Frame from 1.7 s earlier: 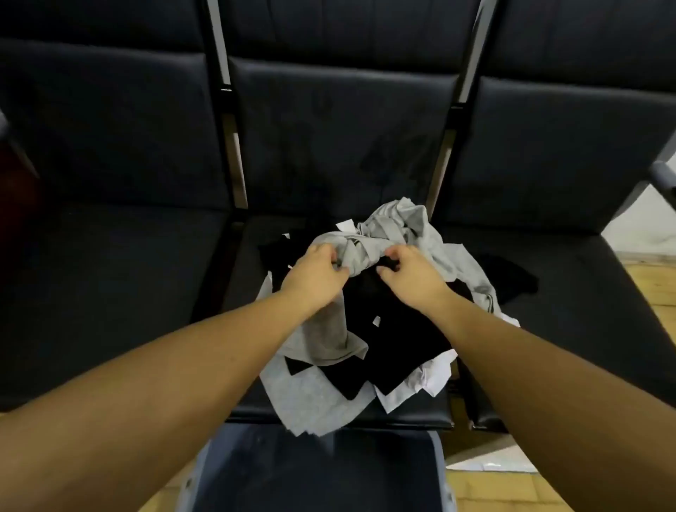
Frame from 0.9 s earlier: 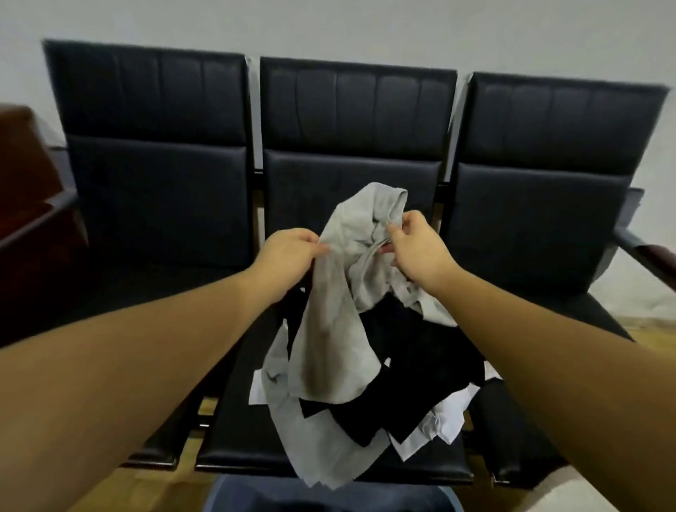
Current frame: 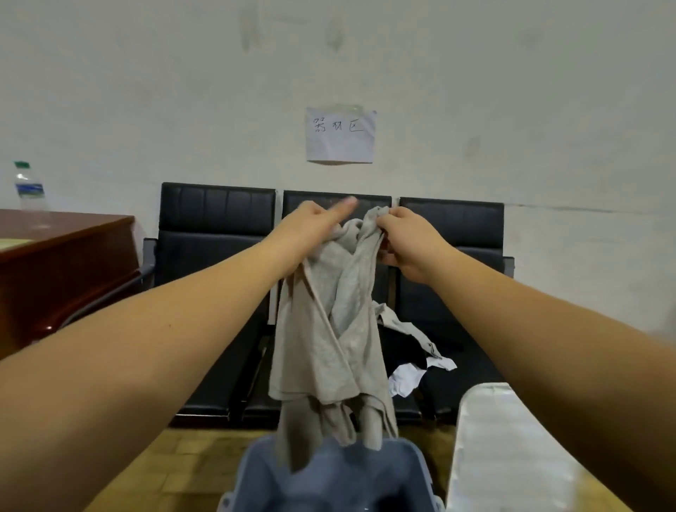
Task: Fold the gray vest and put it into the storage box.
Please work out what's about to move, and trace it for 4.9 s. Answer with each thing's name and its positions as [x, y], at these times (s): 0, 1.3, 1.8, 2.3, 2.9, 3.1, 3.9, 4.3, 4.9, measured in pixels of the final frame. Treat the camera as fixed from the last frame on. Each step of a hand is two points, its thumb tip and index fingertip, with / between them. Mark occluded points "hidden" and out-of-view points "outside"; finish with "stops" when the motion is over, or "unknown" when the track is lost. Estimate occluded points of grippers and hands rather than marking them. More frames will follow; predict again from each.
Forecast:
gray vest: [333, 327] [327, 400] [397, 401] [385, 436] [338, 461] [340, 451] [346, 442] [368, 448] [340, 442]
left hand: [353, 201]/[339, 229] [304, 274]/[303, 289] [365, 351]/[359, 370] [313, 291]/[320, 301] [276, 232]/[276, 243] [270, 222]/[270, 232] [288, 248]/[287, 239] [370, 246]/[380, 244] [350, 238]/[358, 236]
right hand: [381, 219]/[369, 220] [378, 261]/[368, 273] [391, 228]/[385, 231] [434, 268]/[432, 271] [425, 269]/[415, 264] [432, 267]/[427, 274] [419, 239]/[414, 252] [390, 234]/[385, 244] [347, 404]/[346, 380]

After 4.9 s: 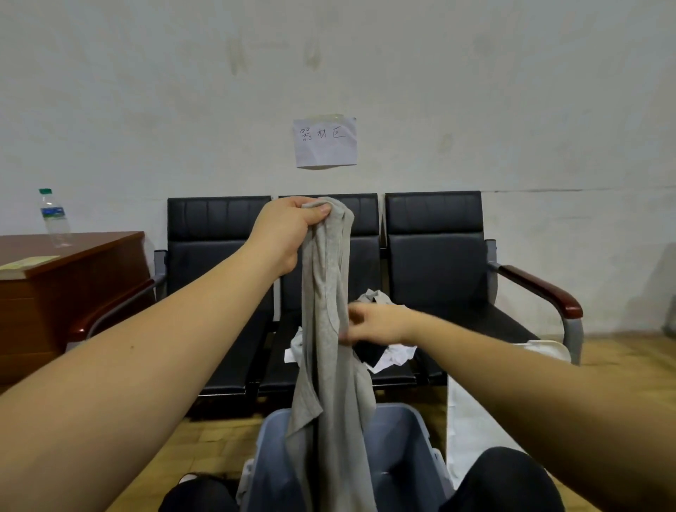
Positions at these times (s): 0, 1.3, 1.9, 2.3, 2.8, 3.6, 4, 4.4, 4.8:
gray vest: [332, 359] [334, 378] [344, 383] [361, 362] [330, 360] [323, 331] [327, 354] [324, 357] [325, 347]
left hand: [326, 208]/[332, 206] [310, 224]/[307, 225] [334, 295]/[331, 300] [353, 334]/[330, 305] [280, 273]/[293, 282] [193, 222]/[194, 229] [197, 260]/[214, 250] [204, 265]/[219, 252] [217, 255]/[220, 254]
right hand: [336, 336]/[336, 324] [339, 349]/[331, 347] [363, 280]/[345, 278] [357, 268]/[343, 268] [381, 254]/[365, 257] [457, 241]/[450, 242] [456, 261]/[449, 258] [460, 271]/[446, 263] [447, 279]/[452, 286]

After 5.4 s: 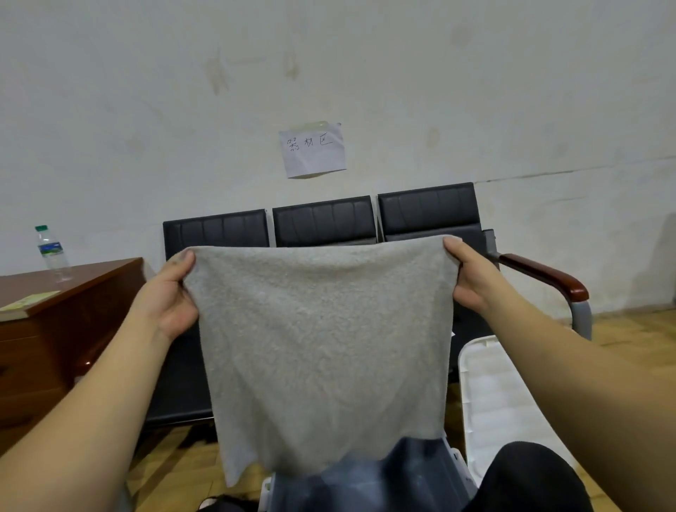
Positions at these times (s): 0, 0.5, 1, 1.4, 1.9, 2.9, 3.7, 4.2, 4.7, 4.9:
gray vest: [325, 348] [348, 394] [338, 335] [334, 334] [364, 309] [327, 270] [338, 319] [337, 305] [338, 331] [338, 335]
left hand: [195, 253]/[198, 249] [267, 203]/[269, 201] [335, 189]/[348, 179] [335, 204]/[350, 228] [309, 303]/[303, 310] [273, 207]/[274, 206] [299, 271]/[305, 270] [312, 261]/[313, 259] [308, 309]/[313, 306] [307, 336]/[312, 332]
right hand: [443, 237]/[429, 242] [387, 202]/[381, 207] [329, 204]/[331, 199] [326, 209]/[335, 208] [366, 198]/[381, 204] [376, 196]/[375, 201] [375, 262]/[370, 263] [367, 256]/[362, 258] [365, 308]/[361, 307] [363, 335]/[358, 334]

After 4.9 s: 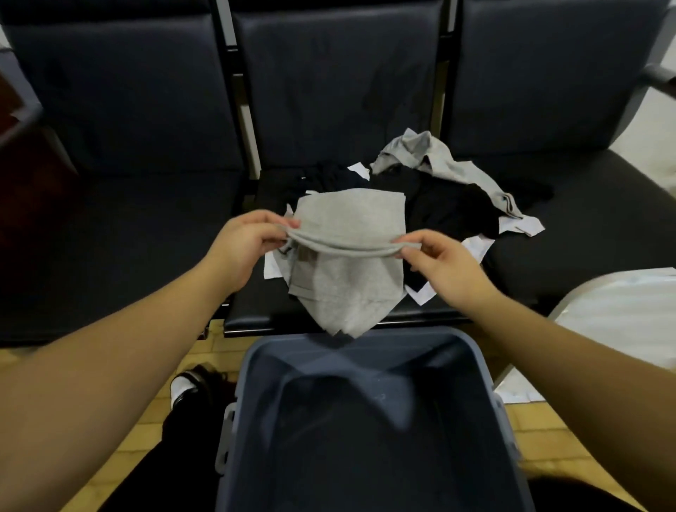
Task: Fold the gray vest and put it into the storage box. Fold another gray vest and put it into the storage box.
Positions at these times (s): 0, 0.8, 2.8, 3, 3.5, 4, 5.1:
gray vest: [349, 238] [348, 247] [317, 430] [315, 436] [324, 438] stops
gray vest: [438, 158] [438, 158] [438, 158] [438, 158] [438, 158] [438, 158] [453, 159]
left hand: [282, 236]/[292, 232] [316, 261]/[302, 261] [284, 450]/[281, 448] [295, 456]/[286, 456] [313, 443]/[312, 449] [388, 319]/[393, 326] [425, 160]/[428, 165]
right hand: [402, 249]/[392, 247] [384, 269]/[396, 272] [352, 461]/[344, 458] [346, 475]/[346, 468] [377, 449]/[380, 456] [442, 333]/[437, 338] [441, 177]/[433, 186]

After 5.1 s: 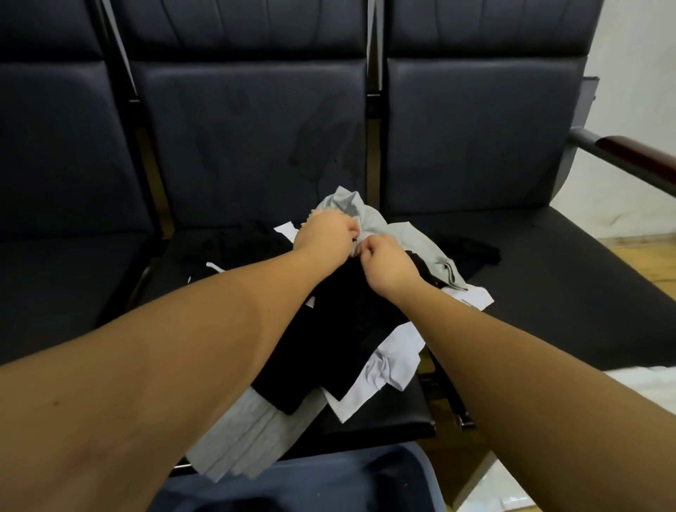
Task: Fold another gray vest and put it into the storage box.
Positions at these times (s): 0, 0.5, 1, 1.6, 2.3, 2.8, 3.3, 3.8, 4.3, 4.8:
gray vest: [380, 226] [383, 226] [368, 216] hidden hidden hidden hidden hidden hidden hidden
left hand: [347, 228]/[353, 231] [328, 232]/[334, 221] [348, 194]/[354, 207] unknown
right hand: [367, 247]/[359, 257] [352, 257]/[369, 237] [385, 204]/[376, 210] unknown

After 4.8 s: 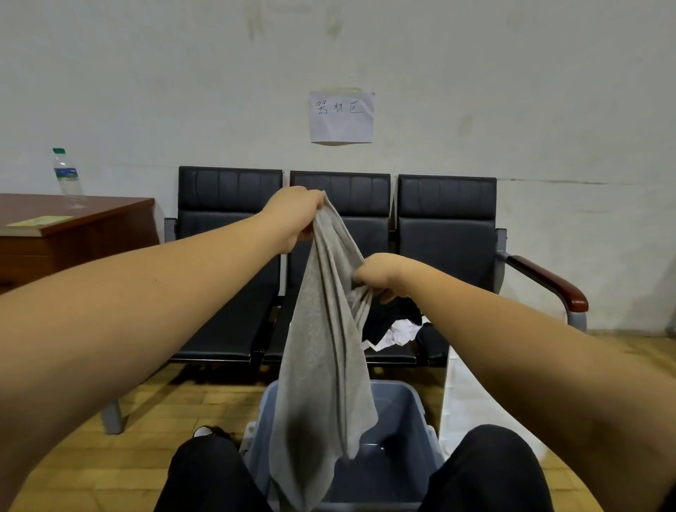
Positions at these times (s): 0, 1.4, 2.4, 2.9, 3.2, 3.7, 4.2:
gray vest: [322, 354] [365, 344] [346, 335] [342, 326] [347, 331] [356, 328] [345, 326]
left hand: [317, 204]/[322, 206] [361, 276]/[351, 282] [359, 195]/[366, 197] [322, 174]/[326, 177] unknown
right hand: [355, 284]/[355, 285] [374, 218]/[381, 217] [381, 201]/[376, 211] [376, 271]/[381, 278] [393, 214]/[395, 227] [391, 184]/[395, 204] [393, 181]/[410, 219]

